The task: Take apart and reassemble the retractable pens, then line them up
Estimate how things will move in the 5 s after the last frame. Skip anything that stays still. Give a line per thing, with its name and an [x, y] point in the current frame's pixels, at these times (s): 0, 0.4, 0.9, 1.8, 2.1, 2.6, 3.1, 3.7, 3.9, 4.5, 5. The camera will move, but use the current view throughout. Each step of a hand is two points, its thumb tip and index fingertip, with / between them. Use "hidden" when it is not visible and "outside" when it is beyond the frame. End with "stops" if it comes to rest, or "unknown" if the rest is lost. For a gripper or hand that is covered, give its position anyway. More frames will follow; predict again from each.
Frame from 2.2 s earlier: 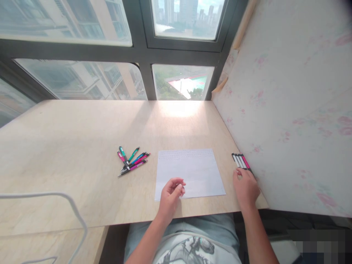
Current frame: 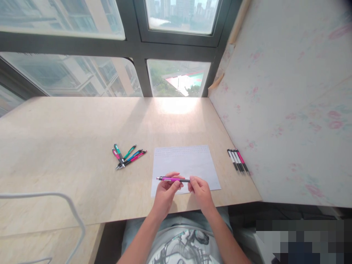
purple retractable pen: [173, 179] [171, 178] [172, 179] [171, 182] [171, 182] [170, 181] [167, 181] stops
small silver pen tip cone: hidden hidden hidden hidden hidden hidden [190, 173] [177, 165] [174, 168] stops
black rubber pen grip: hidden hidden hidden hidden hidden hidden hidden hidden hidden [188, 178] [184, 162]
left hand: [179, 182]/[179, 176] [177, 178]/[177, 178] [179, 180]/[180, 178] [180, 182]/[182, 183] [180, 182]/[182, 182] [180, 181]/[180, 180] [175, 181]/[176, 179] stops
right hand: [191, 177]/[191, 191] [188, 183]/[187, 190] [190, 179]/[189, 189] [189, 184]/[189, 193] [189, 187]/[187, 185] [189, 181]/[188, 182] [193, 174]/[192, 175] [181, 165]/[178, 161] [187, 170]/[184, 171] [193, 180]/[191, 180] [188, 164]/[186, 165]

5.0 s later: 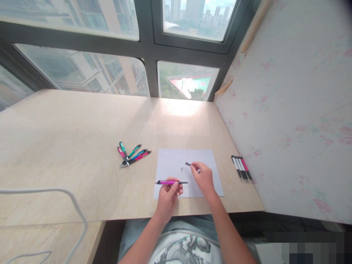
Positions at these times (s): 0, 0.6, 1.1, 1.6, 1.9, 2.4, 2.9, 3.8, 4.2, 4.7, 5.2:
black rubber pen grip: [188, 164] [182, 168] stops
black pen front tube: [184, 183] [186, 184] [189, 184] [189, 184] [189, 184] [188, 184] [188, 185] [190, 183] [194, 184] [196, 173] [184, 170]
right hand: [192, 166]/[190, 167] [192, 177]/[187, 183] [191, 187]/[189, 184] [191, 187]/[190, 179] [193, 184]/[190, 184] [192, 184]/[190, 188] [195, 186]/[191, 192] [193, 184]/[191, 188] [197, 185]/[192, 185] [198, 175]/[194, 173] [194, 173]/[189, 177]

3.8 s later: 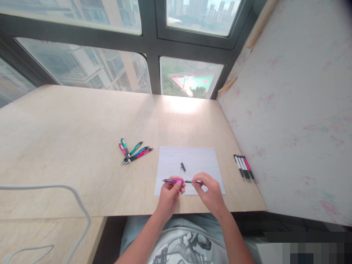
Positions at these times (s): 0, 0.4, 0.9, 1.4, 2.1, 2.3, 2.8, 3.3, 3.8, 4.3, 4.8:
black pen front tube: [193, 182] [197, 182] [198, 171] [186, 168] stops
thin ink refill: hidden [186, 182] [189, 181] [191, 180] [192, 182] [193, 182] [192, 183] [202, 175] [191, 171] stops
right hand: [195, 183]/[193, 186] [199, 184]/[194, 183] [199, 173]/[196, 171] [196, 171]/[191, 175] [205, 184]/[201, 185] [205, 177]/[202, 177] [198, 168]/[193, 173] [205, 179]/[204, 181] [190, 178]/[186, 181] [189, 179]/[185, 181] [196, 170]/[192, 168]

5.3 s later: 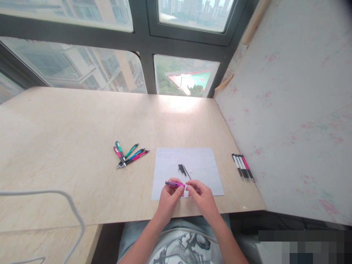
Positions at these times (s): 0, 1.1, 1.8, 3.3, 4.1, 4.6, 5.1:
purple retractable pen: [175, 184] [198, 171] [196, 170] [178, 187] [172, 182] [169, 181] [173, 185]
thin ink refill: [188, 172] [188, 172] [188, 172] [188, 172] [192, 173] [194, 186] [190, 187]
left hand: [183, 187]/[181, 185] [185, 193]/[187, 191] [187, 199]/[191, 198] [185, 191]/[186, 189] [176, 185]/[178, 184] [174, 184]/[175, 181] [180, 188]/[180, 186]
right hand: [189, 186]/[186, 185] [202, 178]/[201, 178] [193, 194]/[191, 199] [188, 188]/[187, 201] [199, 181]/[197, 184] [205, 188]/[203, 190] [198, 187]/[196, 190]

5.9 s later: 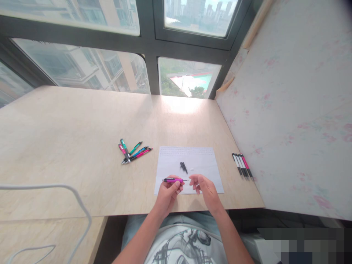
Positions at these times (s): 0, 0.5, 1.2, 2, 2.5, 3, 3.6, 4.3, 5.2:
thin ink refill: [186, 180] [186, 181] [201, 170] [188, 168] [187, 168] [187, 168] [187, 168] [194, 169] [191, 184]
small white clicker piece: [192, 169] [192, 169] [192, 169] hidden hidden [184, 180] hidden hidden hidden
right hand: [199, 176]/[189, 180] [190, 183]/[188, 184] [210, 172]/[208, 174] [195, 170]/[192, 170] [194, 169]/[191, 170] [187, 182]/[184, 180] [190, 178]/[188, 179] [201, 177]/[201, 179] [197, 184]/[196, 186]

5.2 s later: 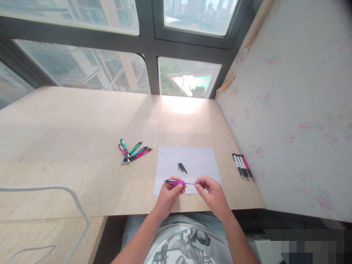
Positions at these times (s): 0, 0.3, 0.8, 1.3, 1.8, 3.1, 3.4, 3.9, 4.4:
black pen front tube: [184, 168] [184, 168] [184, 168] [184, 168] [184, 168] [183, 167] [186, 168] [194, 172] [196, 174]
thin ink refill: [191, 184] [187, 181] stops
tiny metal spring: hidden hidden hidden [190, 170] [197, 179] hidden hidden hidden hidden
left hand: [183, 185]/[182, 183] [178, 181]/[178, 179] stops
right hand: [196, 184]/[195, 187] [192, 182]/[189, 174] [188, 172]/[183, 167] [191, 172]/[188, 171] [199, 179]/[198, 178] [185, 173]/[186, 174] [190, 173]/[190, 176] [199, 175]/[198, 175] [201, 176]/[201, 175]

